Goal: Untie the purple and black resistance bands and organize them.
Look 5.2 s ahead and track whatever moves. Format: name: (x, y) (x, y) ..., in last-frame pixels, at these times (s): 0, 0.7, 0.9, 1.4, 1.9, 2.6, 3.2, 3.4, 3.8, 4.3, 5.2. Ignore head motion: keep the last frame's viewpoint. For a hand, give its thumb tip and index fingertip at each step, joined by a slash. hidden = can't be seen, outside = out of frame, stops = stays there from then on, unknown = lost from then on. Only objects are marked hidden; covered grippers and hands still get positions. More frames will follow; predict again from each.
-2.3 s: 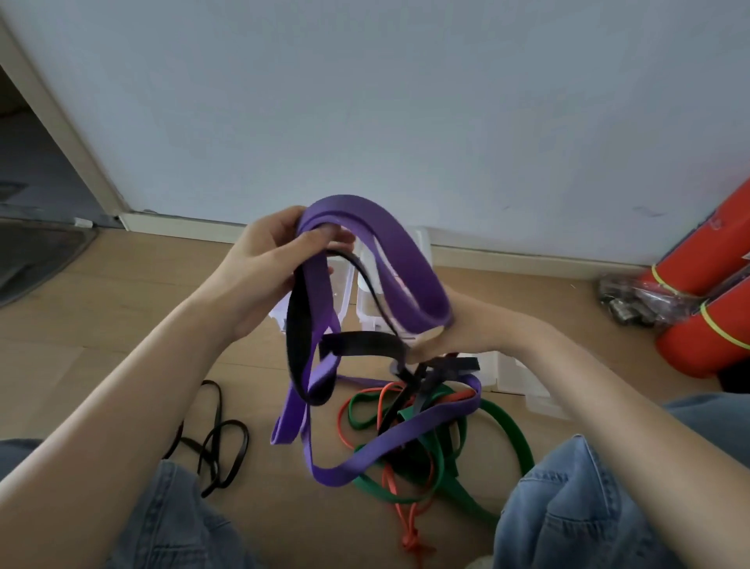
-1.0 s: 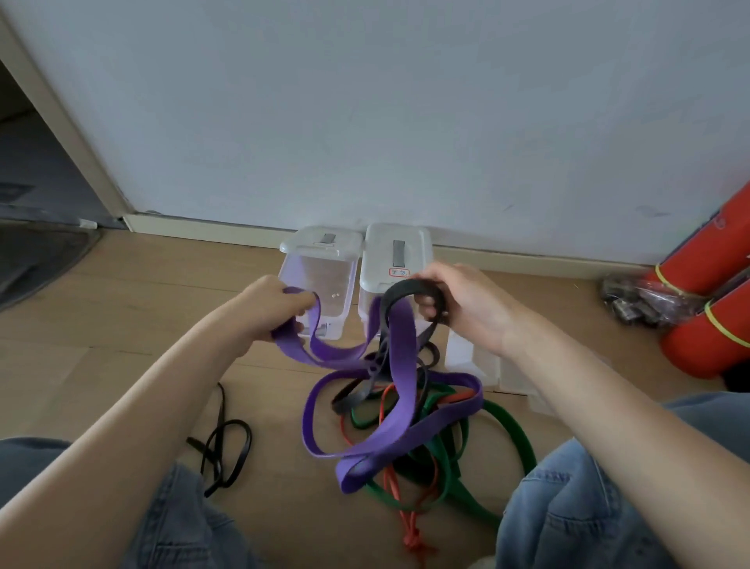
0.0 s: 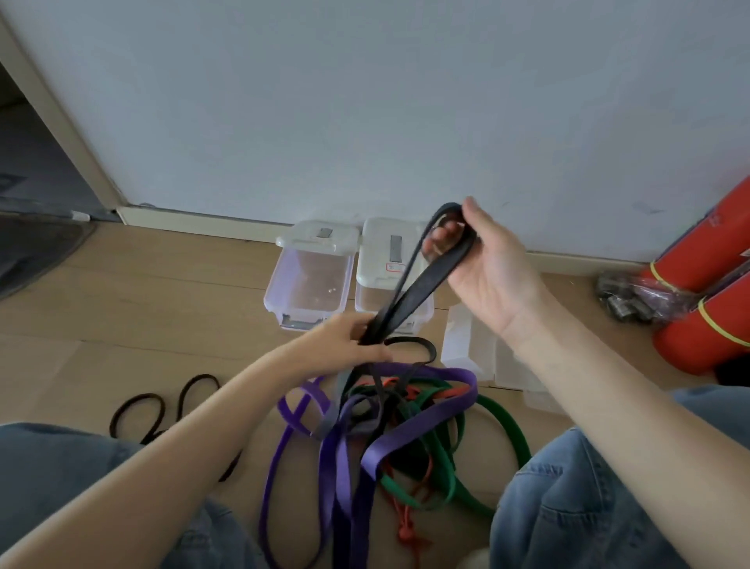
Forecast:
purple resistance band: (346, 446) (346, 446) (346, 446) (346, 446) (346, 446) (346, 446) (346, 446) (346, 446) (346, 446) (346, 446) (368, 356)
wide black resistance band: (404, 305) (381, 285) (391, 269) (367, 345) (432, 265) (419, 312) (374, 297) (380, 307) (381, 284) (413, 330) (439, 356)
left hand: (394, 352)/(385, 352) (360, 340)/(359, 338) (356, 331)/(346, 334) (393, 313)/(384, 321) (356, 311)/(349, 310) (372, 350)/(375, 341) (369, 266)/(369, 283) (365, 296)/(365, 299) (337, 272)/(338, 284) (351, 277)/(340, 281) (383, 310)/(371, 299)
right hand: (455, 201)/(448, 217) (395, 262)/(390, 284) (451, 216)/(472, 230) (379, 360)/(352, 300) (447, 241)/(454, 252) (413, 249)/(418, 250) (382, 327)/(377, 286) (380, 295)/(395, 311) (423, 298)/(430, 295) (379, 277)/(380, 278) (404, 232)/(402, 255)

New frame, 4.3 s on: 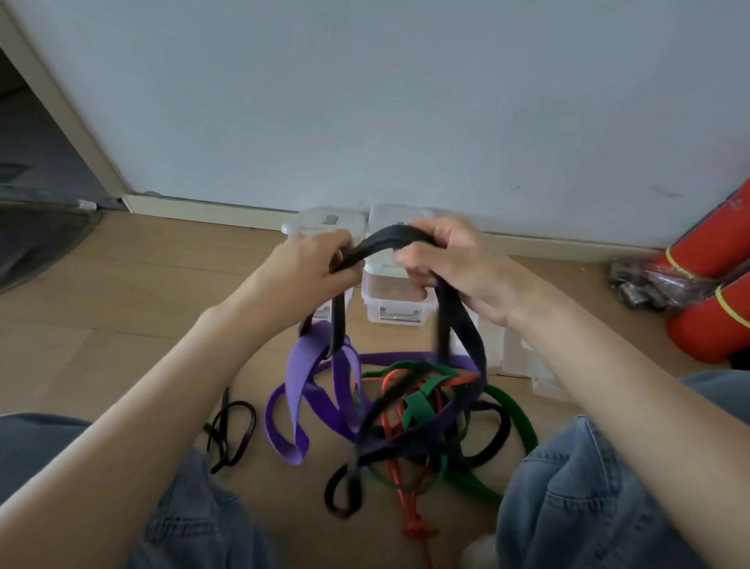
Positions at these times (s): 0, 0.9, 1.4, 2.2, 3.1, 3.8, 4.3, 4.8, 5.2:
purple resistance band: (328, 393) (378, 346) (341, 341) (327, 305) (348, 417) (330, 437) stops
wide black resistance band: (422, 317) (449, 343) (440, 357) (449, 391) (407, 311) (356, 378) (406, 312) (310, 358) (218, 350)
left hand: (357, 263)/(346, 267) (391, 297)/(379, 285) (352, 235)/(344, 238) (324, 200)/(328, 194) (437, 368)/(441, 313) (366, 280)/(382, 263) (414, 365)/(424, 353) (351, 303)/(345, 307) (200, 351)/(217, 305)
right hand: (387, 263)/(388, 264) (412, 215)/(410, 239) (423, 236)/(423, 247) (422, 309)/(423, 321) (397, 214)/(392, 223) (352, 325)/(345, 312) (456, 180)/(446, 194) (353, 333)/(359, 243) (235, 293)/(228, 277)

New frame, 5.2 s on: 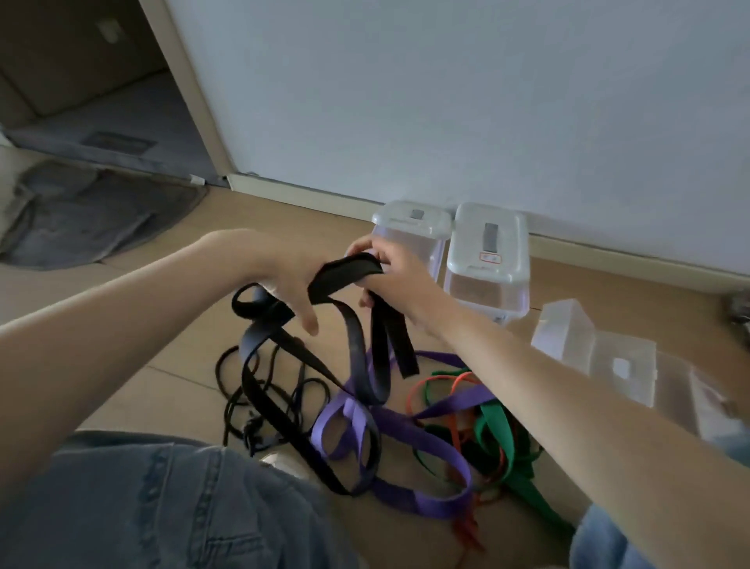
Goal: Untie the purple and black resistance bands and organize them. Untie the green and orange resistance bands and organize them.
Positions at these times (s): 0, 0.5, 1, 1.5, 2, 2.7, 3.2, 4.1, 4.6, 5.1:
purple resistance band: (393, 432) (393, 432) (393, 432) (393, 432) (393, 432) (382, 427) (426, 387) (381, 337) (366, 389) (365, 393)
wide black resistance band: (328, 328) (262, 359) (285, 394) (282, 367) (280, 357) (271, 358) stops
thin black resistance band: (270, 399) (270, 399) (270, 399) (284, 348) (287, 340) (280, 347) stops
left hand: (317, 327)/(329, 286) (255, 307)/(269, 286) (250, 371)/(224, 372) (285, 330)/(288, 318) (274, 331)/(264, 308) (358, 381)/(348, 356) (427, 375)/(419, 361) (371, 277)/(371, 297) (353, 367)/(341, 357) (338, 394)/(337, 347)
right hand: (353, 278)/(349, 261) (282, 325)/(283, 305) (288, 370)/(319, 346) (265, 369)/(280, 337) (313, 347)/(340, 337) (368, 362)/(404, 351) (428, 318)/(426, 306) (393, 327)/(389, 316) (381, 361)/(391, 345) (383, 358)/(398, 340)

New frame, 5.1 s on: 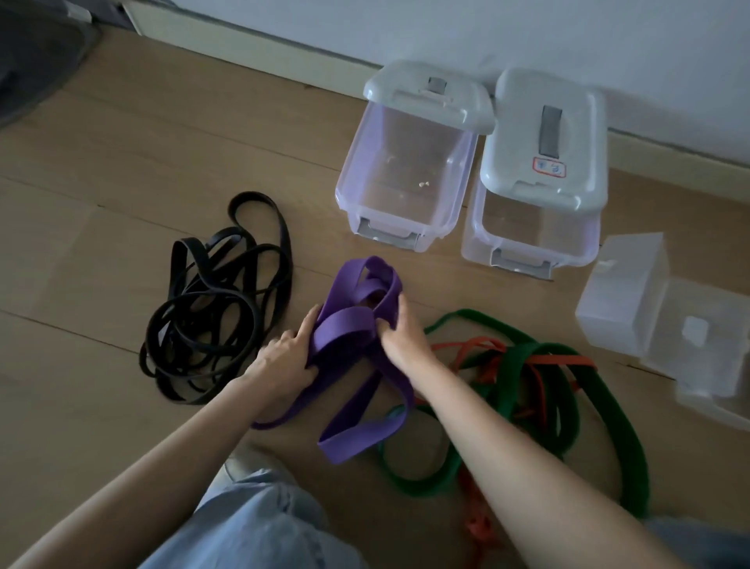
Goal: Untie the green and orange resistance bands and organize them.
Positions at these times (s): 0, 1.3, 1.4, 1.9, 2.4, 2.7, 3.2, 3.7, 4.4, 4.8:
purple resistance band: (352, 340) (368, 348) (372, 346) (347, 355) stops
green resistance band: (521, 399) (521, 399) (521, 399) (537, 420) (573, 427) (657, 476) hidden hidden hidden hidden
orange resistance band: (492, 399) (492, 399) (492, 399) (492, 399) (509, 438) (589, 434) outside hidden hidden hidden
left hand: (314, 366)/(310, 299) (367, 368)/(351, 310) (353, 370)/(349, 320) (441, 361)/(450, 320) (490, 398)/(478, 368) (544, 376)/(554, 379) outside unknown
right hand: (377, 317)/(398, 288) (382, 395)/(375, 359) (394, 394)/(381, 367) (508, 376)/(527, 353) (553, 394)/(550, 374) (580, 367)/(574, 367) unknown

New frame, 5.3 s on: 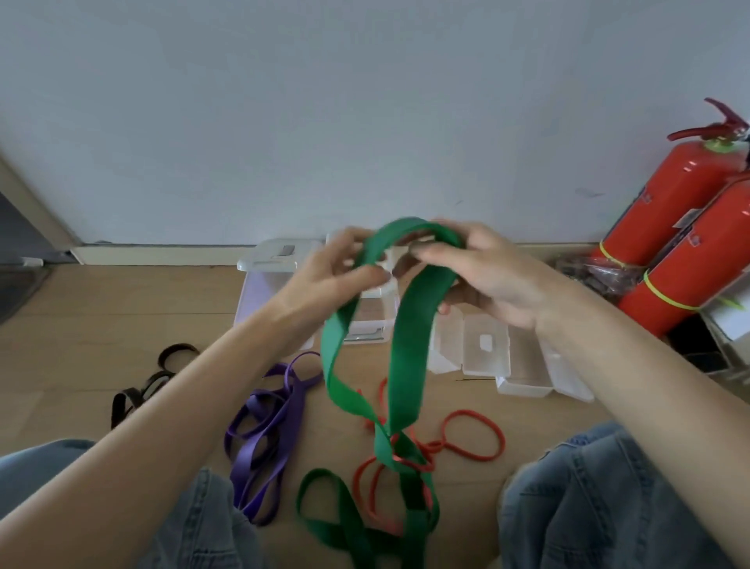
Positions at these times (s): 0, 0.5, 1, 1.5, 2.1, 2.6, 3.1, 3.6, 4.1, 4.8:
green resistance band: (387, 387) (370, 359) (363, 386) (415, 326) (383, 319) (376, 374) (374, 318) (412, 334) (406, 341) (431, 355)
left hand: (391, 275)/(394, 257) (382, 286)/(369, 267) (395, 331)/(399, 306) (393, 338)/(393, 336) (377, 335)/(367, 327) (389, 300)/(395, 286) (390, 279)/(375, 263) (397, 335)/(402, 321) (366, 338)/(367, 310) (393, 335)/(393, 324)
right hand: (407, 251)/(395, 249) (469, 229)/(466, 213) (386, 337)/(399, 323) (451, 228)/(455, 225) (450, 272)/(455, 264) (403, 302)/(404, 291) (455, 344)/(455, 317) (424, 263)/(416, 242) (454, 282)/(447, 270) (407, 301)/(405, 281)

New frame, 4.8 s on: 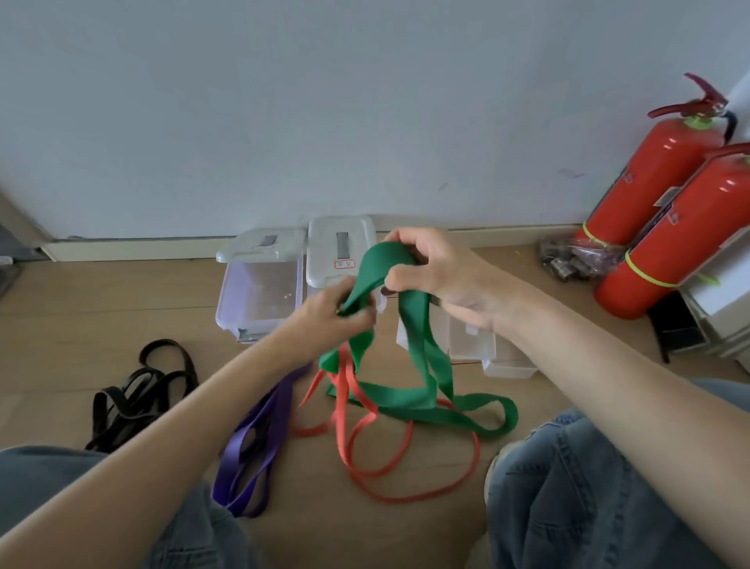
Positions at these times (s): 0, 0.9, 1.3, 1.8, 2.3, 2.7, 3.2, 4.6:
green resistance band: (404, 340) (387, 345) (353, 327) (368, 355) (381, 396) (374, 420) stops
orange resistance band: (369, 428) (369, 428) (379, 400) (395, 389) (411, 316) (382, 347) (392, 277) (422, 331)
left hand: (373, 322)/(372, 311) (377, 336)/(371, 335) (353, 259)/(357, 264) (341, 313)/(318, 316) (333, 346)/(339, 345) (375, 329)/(396, 299) (384, 297)/(371, 256) (379, 297)/(382, 295)
right hand: (382, 287)/(380, 266) (428, 300)/(440, 284) (363, 394)/(358, 374) (412, 324)/(431, 324) (441, 211)/(442, 220) (383, 264)/(374, 261) (421, 204)/(399, 181) (434, 333)/(427, 276)

